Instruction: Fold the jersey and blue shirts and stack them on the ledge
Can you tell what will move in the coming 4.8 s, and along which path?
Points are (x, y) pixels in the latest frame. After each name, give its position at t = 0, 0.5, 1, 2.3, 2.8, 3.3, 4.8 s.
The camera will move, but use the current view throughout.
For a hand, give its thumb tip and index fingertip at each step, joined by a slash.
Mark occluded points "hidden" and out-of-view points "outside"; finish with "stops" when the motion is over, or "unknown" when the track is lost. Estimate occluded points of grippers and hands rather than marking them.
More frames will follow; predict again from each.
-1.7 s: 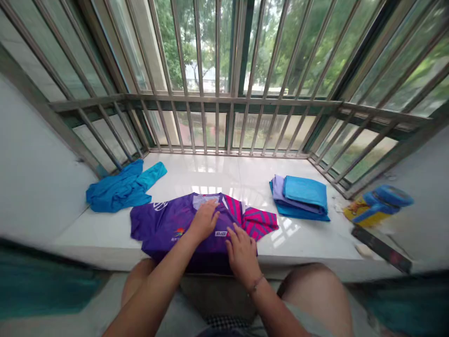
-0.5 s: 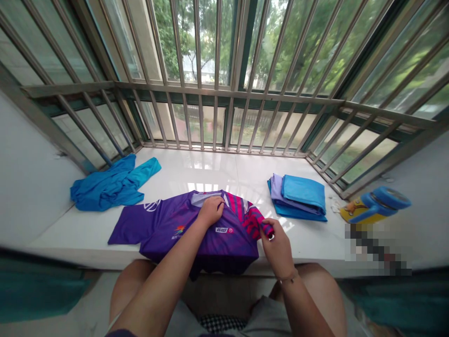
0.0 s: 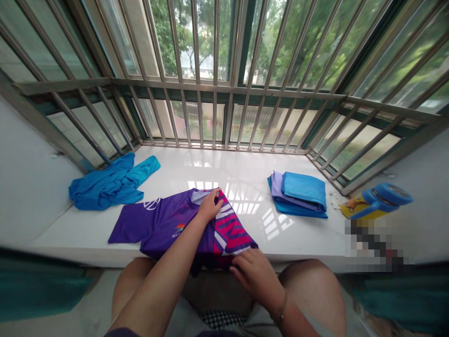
purple jersey with pink-patterned sleeve: (202, 236) (203, 235) (203, 235) (214, 221) (210, 226) stops
left hand: (222, 201)/(221, 190) (219, 199)/(222, 196) (223, 200)/(222, 194) (190, 190)/(185, 188) (166, 193)/(167, 194) (179, 232)/(182, 220) (162, 221)/(169, 217)
right hand: (233, 267)/(234, 265) (259, 233)/(257, 234) (257, 233)/(257, 234) (248, 221)/(248, 208) (248, 222)/(248, 208) (234, 227)/(231, 220) (208, 238)/(210, 239)

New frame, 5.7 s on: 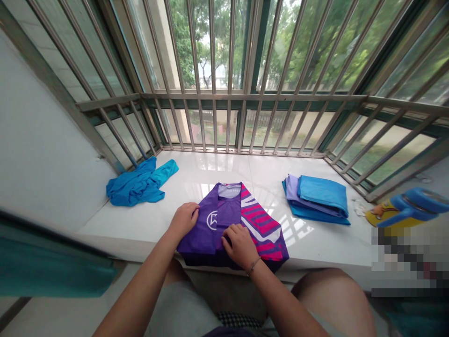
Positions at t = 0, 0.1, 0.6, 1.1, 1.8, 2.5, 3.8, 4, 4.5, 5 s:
purple jersey with pink-patterned sleeve: (228, 227) (227, 225) (229, 221) (231, 224) (229, 215) (229, 227) (232, 228) (231, 229) stops
left hand: (197, 210)/(200, 209) (207, 205)/(212, 200) (220, 193)/(216, 185) (217, 183)/(215, 184) (218, 170)/(216, 171) (209, 205)/(209, 207) (197, 242)/(199, 245) (195, 226)/(198, 227) (195, 237)/(198, 233) (195, 238)/(197, 240)
right hand: (223, 238)/(225, 238) (223, 238)/(224, 238) (222, 239)/(224, 238) (246, 184)/(246, 185) (250, 171)/(250, 172) (251, 210)/(251, 214) (267, 248)/(264, 250) (265, 238)/(263, 235) (263, 240)/(258, 240) (278, 245)/(270, 241)

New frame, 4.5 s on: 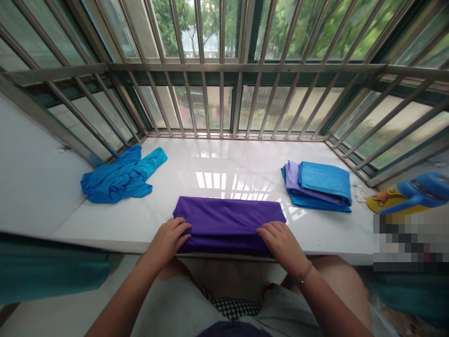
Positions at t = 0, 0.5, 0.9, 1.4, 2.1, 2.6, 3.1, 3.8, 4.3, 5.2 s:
purple jersey with pink-patterned sleeve: (227, 227) (228, 228) (229, 228) (233, 226) (237, 221) (237, 229) (238, 204) (237, 203) (240, 189) (234, 219)
left hand: (188, 234)/(192, 229) (188, 235)/(190, 236) (183, 227)/(182, 231) (195, 215)/(197, 207) (180, 228)/(172, 244) (182, 248)/(185, 254) (185, 186)/(192, 192) (200, 199)/(198, 193) (186, 197)/(189, 191) (185, 227)/(186, 221)
right hand: (262, 234)/(256, 234) (277, 239)/(268, 234) (282, 231)/(278, 226) (282, 208)/(285, 214) (290, 235)/(295, 227) (301, 248)/(301, 238) (290, 191)/(291, 189) (273, 201)/(273, 195) (296, 200)/(289, 197) (283, 224)/(288, 219)

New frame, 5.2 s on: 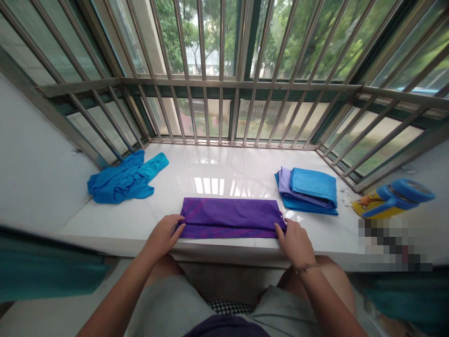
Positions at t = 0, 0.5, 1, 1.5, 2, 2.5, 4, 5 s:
purple jersey with pink-patterned sleeve: (230, 218) (229, 217) (230, 218) (231, 217) (233, 219) (221, 214) (228, 232) (320, 188)
left hand: (184, 225)/(185, 220) (185, 221)/(187, 221) (185, 223)/(186, 223) (183, 225)/(185, 225) (181, 210)/(182, 212) (192, 204)/(197, 209) (185, 207)/(181, 218) (186, 209)/(182, 218)
right hand: (275, 224)/(280, 220) (275, 227)/(273, 224) (278, 209)/(275, 209) (283, 222)/(282, 225) (281, 212)/(283, 216) (225, 204)/(224, 201) (215, 233)/(213, 235) (272, 196)/(272, 193)

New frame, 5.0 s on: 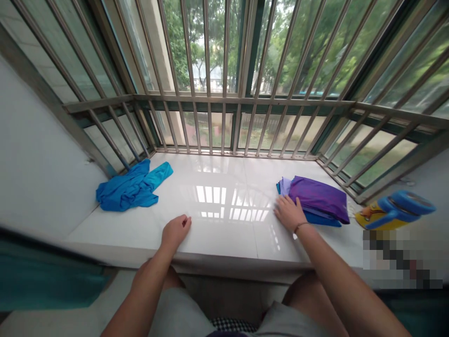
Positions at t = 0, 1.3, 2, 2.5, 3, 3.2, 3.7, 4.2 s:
blue marathon T-shirt: (126, 189) (205, 233) (251, 265) (264, 286) (256, 287) (235, 241) (243, 200) (243, 223)
turquoise shirt: (159, 174) (155, 211) (152, 200) (133, 206) stops
left hand: (189, 218)/(185, 228) (236, 282)/(241, 269) (163, 212)/(159, 207) (244, 270)/(245, 268) (185, 236)/(191, 247) (200, 183)/(196, 186) (225, 236)/(224, 222) (213, 225)/(215, 214)
right hand: (274, 206)/(273, 203) (253, 240)/(252, 231) (290, 253)/(281, 245) (298, 263)/(274, 253) unknown

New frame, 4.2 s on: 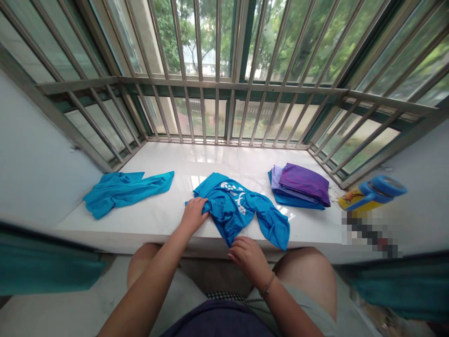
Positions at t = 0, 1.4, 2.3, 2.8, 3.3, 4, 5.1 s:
blue marathon T-shirt: (235, 208) (219, 217) (221, 240) (198, 281) (210, 235) (218, 197) (219, 204)
left hand: (206, 211)/(208, 201) (192, 230)/(197, 221) (152, 245)/(161, 240) unknown
right hand: (230, 251)/(229, 251) (234, 220)/(232, 220) (287, 253)/(278, 246) (329, 263)/(323, 247) (293, 174)/(294, 177) (238, 236)/(236, 226) (259, 252)/(259, 257)

